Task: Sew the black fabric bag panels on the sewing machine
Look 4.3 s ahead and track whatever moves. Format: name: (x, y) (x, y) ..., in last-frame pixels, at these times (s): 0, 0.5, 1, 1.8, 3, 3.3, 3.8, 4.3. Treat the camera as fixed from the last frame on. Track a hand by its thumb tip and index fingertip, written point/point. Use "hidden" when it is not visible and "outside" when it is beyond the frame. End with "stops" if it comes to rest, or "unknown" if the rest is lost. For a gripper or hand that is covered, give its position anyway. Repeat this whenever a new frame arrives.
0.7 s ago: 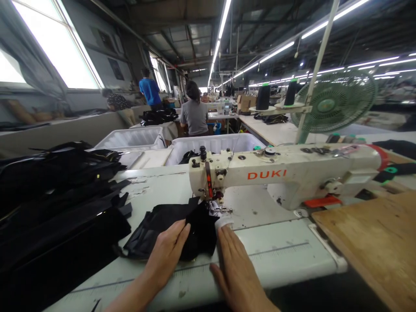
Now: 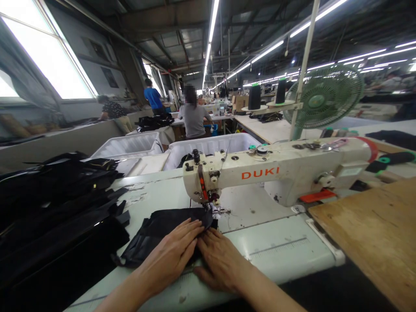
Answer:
left hand: (194, 243)/(206, 226) (186, 262)/(216, 230) (191, 257)/(218, 232) (203, 256)/(209, 220) (215, 247)/(210, 214) (195, 237)/(197, 238) (197, 232)/(197, 237) (184, 256)/(191, 246)
right hand: (194, 270)/(193, 239) (199, 278)/(202, 250) (205, 262)/(198, 252) (216, 224)/(206, 217) (224, 214)/(216, 212) (230, 238)/(224, 240) (212, 233)/(206, 232) (211, 231)/(212, 237)

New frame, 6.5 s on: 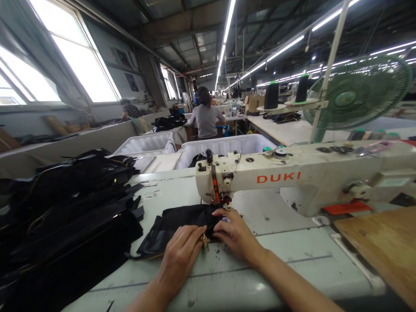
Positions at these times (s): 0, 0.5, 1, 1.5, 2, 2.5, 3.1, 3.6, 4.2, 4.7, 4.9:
left hand: (201, 238)/(207, 228) (200, 233)/(206, 233) (199, 234)/(207, 230) (199, 234)/(206, 231) (196, 232)/(204, 231) (197, 232)/(204, 229) (200, 239)/(209, 230) (205, 268)/(219, 248) (217, 247)/(220, 244) (217, 246)/(218, 245) (216, 246)/(217, 246)
right hand: (215, 233)/(216, 233) (217, 231)/(219, 229) (216, 233)/(220, 232) (218, 228)/(211, 225) (217, 227)/(215, 232) (218, 228)/(214, 228) (220, 235)/(215, 237) (225, 246)/(218, 244) (232, 236)/(223, 234) (228, 231)/(227, 231) (224, 231)/(225, 232)

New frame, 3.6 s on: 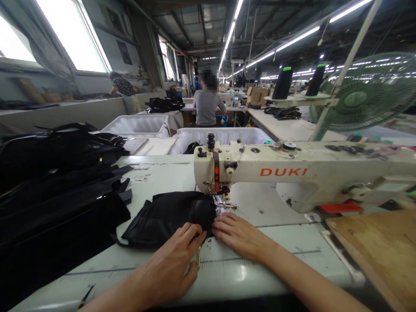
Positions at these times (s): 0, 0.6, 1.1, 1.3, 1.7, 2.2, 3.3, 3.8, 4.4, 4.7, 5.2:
left hand: (196, 257)/(212, 238) (209, 236)/(212, 233) (210, 235)/(211, 234) (209, 236)/(210, 236) (209, 236)/(208, 235) (208, 235)/(209, 234) (207, 234)/(212, 232) (204, 236)/(216, 232) (208, 220)/(208, 219) (212, 228)/(216, 232) (208, 232)/(215, 235)
right hand: (218, 236)/(211, 234) (226, 227)/(217, 224) (222, 221)/(221, 221) (217, 221)/(219, 222) (210, 221)/(216, 226) (216, 219)/(220, 225) (223, 240)/(211, 238) (225, 240)/(215, 237) (224, 239)/(213, 234) (224, 239)/(214, 233) (238, 240)/(219, 231)

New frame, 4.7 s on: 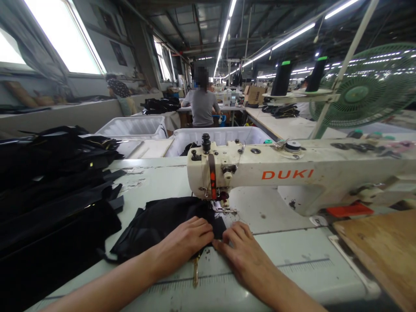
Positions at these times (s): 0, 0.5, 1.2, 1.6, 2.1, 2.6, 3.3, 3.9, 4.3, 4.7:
black fabric bag panel with gold zipper: (166, 226) (164, 227) (160, 227) (161, 226) (160, 220) (159, 216) (162, 211) (162, 211) (163, 206) (165, 203)
left hand: (210, 238)/(215, 242) (206, 243)/(214, 245) (203, 241)/(211, 244) (205, 243)/(215, 239) (202, 239)/(211, 233) (205, 225)/(214, 223) (204, 219)/(213, 218) (205, 231)/(210, 222) (204, 220)/(212, 215) (205, 214)/(210, 213)
right hand: (224, 249)/(213, 243) (239, 250)/(218, 240) (219, 254)/(209, 235) (221, 238)/(212, 227) (213, 233)/(207, 222) (218, 221)/(210, 213) (226, 222)/(212, 214) (224, 227)/(209, 218) (227, 224)/(212, 212) (228, 224)/(211, 214)

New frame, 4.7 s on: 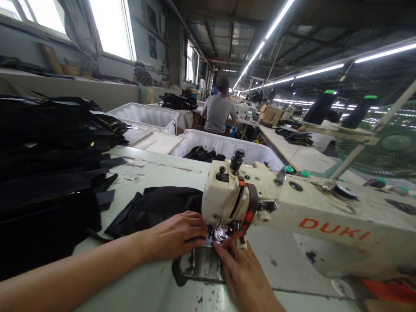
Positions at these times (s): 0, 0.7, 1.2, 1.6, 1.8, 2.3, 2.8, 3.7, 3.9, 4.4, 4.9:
black fabric bag panel with gold zipper: (161, 215) (159, 212) (142, 248) outside outside outside outside outside hidden outside outside
left hand: (208, 245)/(213, 243) (210, 243)/(213, 240) (114, 295)/(152, 259) outside outside outside unknown

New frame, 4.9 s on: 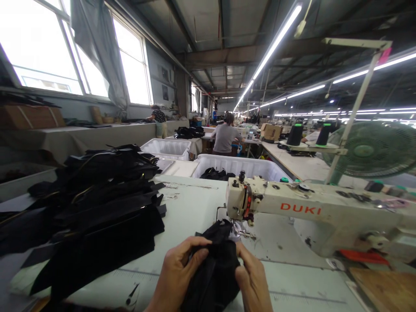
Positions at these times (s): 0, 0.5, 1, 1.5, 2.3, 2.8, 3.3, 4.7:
black fabric bag panel with gold zipper: (213, 267) (223, 272) (217, 276) (216, 270) (217, 266) (212, 271) (193, 259) (197, 238)
left hand: (209, 250)/(210, 250) (210, 273)/(216, 245) (216, 262)/(214, 275) (211, 271)/(211, 272) (206, 268)/(213, 273) (195, 269)/(202, 274) (230, 244)/(224, 244) (228, 240)/(234, 239)
right hand: (233, 260)/(226, 266) (228, 275)/(249, 284) (222, 300)/(241, 294) (233, 282)/(240, 292) (230, 294)/(235, 306) (231, 289)/(225, 283) (219, 246)/(204, 256) (232, 245)/(227, 236)

